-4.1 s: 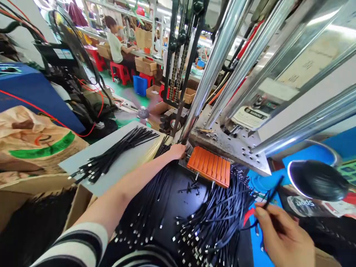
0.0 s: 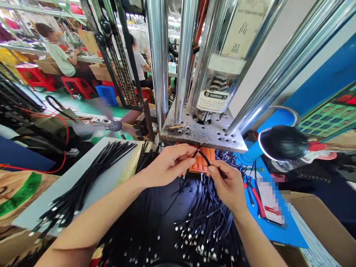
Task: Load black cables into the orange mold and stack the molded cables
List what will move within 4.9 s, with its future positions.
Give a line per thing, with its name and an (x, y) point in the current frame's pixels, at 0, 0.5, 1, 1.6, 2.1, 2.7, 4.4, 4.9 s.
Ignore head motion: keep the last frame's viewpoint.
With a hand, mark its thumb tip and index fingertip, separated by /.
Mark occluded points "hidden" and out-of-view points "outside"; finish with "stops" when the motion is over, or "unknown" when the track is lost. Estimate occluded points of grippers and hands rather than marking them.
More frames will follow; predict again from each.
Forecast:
pair of flat black cables: (205, 157) (197, 154) (193, 163) (188, 160) (186, 158) (191, 158) stops
left hand: (196, 162)/(195, 166) (216, 130)/(208, 136) (188, 171)/(191, 166) (195, 149)/(193, 149) (186, 143)/(186, 138) (164, 161)/(160, 158) (195, 181)/(203, 170) (205, 152)/(202, 148)
right hand: (208, 167)/(203, 171) (194, 173)/(202, 184) (191, 148)/(190, 153) (194, 151)/(194, 153) (197, 159)/(200, 163) (203, 186)/(200, 191) (201, 149)/(201, 155) (205, 148)/(203, 150)

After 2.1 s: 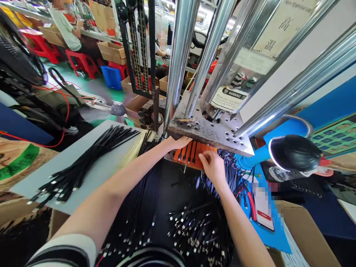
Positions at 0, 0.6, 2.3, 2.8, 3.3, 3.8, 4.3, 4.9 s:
pair of flat black cables: hidden hidden hidden hidden hidden (232, 196) (188, 180) (204, 163)
left hand: (191, 138)/(191, 133) (165, 152)/(162, 149) (194, 177)/(204, 166) (209, 150)/(205, 145) (198, 140)/(198, 137) (160, 142)/(159, 144) (190, 148)/(178, 151) (245, 176)/(224, 168)
right hand: (200, 155)/(202, 159) (203, 183)/(199, 186) (205, 146)/(204, 152) (209, 146)/(206, 147) (224, 176)/(221, 175) (244, 196)/(239, 190) (197, 184)/(196, 180) (221, 170)/(213, 174)

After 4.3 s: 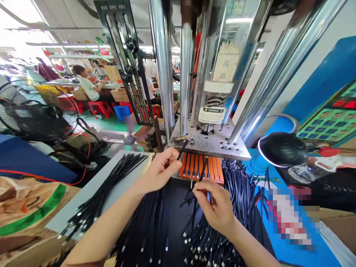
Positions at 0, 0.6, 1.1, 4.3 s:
pair of flat black cables: (196, 194) (210, 174) (228, 160) (215, 173)
left hand: (182, 162)/(175, 166) (228, 177)/(215, 175) (253, 149)/(235, 152) outside/(152, 261)
right hand: (197, 193)/(193, 189) (213, 176)/(210, 183) (216, 172)/(219, 178) unknown

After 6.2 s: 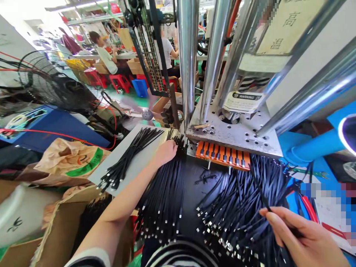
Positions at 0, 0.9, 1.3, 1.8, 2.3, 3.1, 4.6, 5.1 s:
pair of flat black cables: (269, 209) (222, 186) (222, 187) (207, 167) (180, 173) (176, 165) hidden (178, 171)
left hand: (176, 145)/(175, 147) (175, 147)/(172, 147) (177, 147)/(174, 151) (214, 165)/(203, 175) (167, 143)/(163, 149) (160, 143)/(156, 138) unknown
right hand: (264, 216)/(263, 218) (215, 188)/(227, 202) (215, 190)/(222, 203) (203, 179)/(204, 190) (205, 207)/(208, 205) (203, 182)/(203, 184) (287, 222)/(274, 200) (242, 134)/(240, 132)

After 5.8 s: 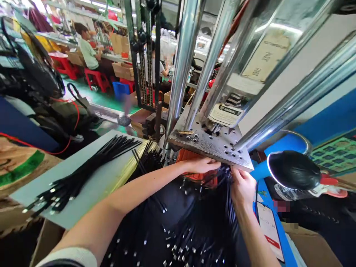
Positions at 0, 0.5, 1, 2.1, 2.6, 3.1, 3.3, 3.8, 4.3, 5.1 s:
pair of flat black cables: (150, 185) (150, 185) (151, 186) (175, 160) (183, 163) (179, 162) (186, 164) stops
bunch of molded black cables: (207, 165) (172, 187) (88, 135) hidden hidden hidden hidden hidden hidden hidden
pair of flat black cables: hidden hidden hidden hidden hidden hidden hidden (196, 184) hidden (206, 179)
left hand: (221, 166)/(219, 171) (161, 206)/(167, 214) (91, 151)/(82, 152) (178, 178)/(184, 172) unknown
right hand: (232, 164)/(228, 164) (212, 179)/(212, 178) (156, 194)/(156, 193) (188, 153)/(187, 157) (190, 157)/(189, 159) (209, 168)/(212, 170) (222, 188)/(228, 197) (202, 185)/(200, 187) (204, 176)/(199, 182) (197, 157)/(193, 160)

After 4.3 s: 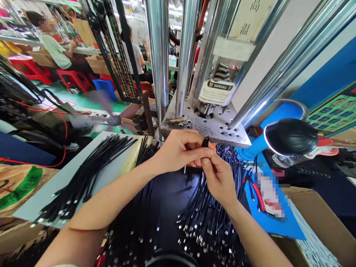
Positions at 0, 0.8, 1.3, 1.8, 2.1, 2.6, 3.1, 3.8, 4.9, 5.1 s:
pair of flat black cables: (205, 152) (201, 164) (188, 156) (192, 153) stops
pair of flat black cables: hidden hidden hidden hidden hidden (189, 176) (187, 167) (216, 146) (199, 153) (199, 154)
left hand: (215, 151)/(202, 158) (190, 167)/(194, 161) (194, 145)/(193, 145) (182, 140)/(179, 138) (152, 150)/(149, 152) (151, 155)/(150, 158) (165, 150)/(165, 150) (247, 139)/(237, 136) unknown
right hand: (201, 161)/(197, 168) (193, 144)/(190, 147) (196, 146)/(194, 148) (198, 165)/(201, 169) (207, 186)/(208, 193) (189, 179)/(189, 189) (188, 174)/(183, 178) (200, 156)/(200, 160) (201, 150)/(203, 152) (204, 146)/(204, 149)

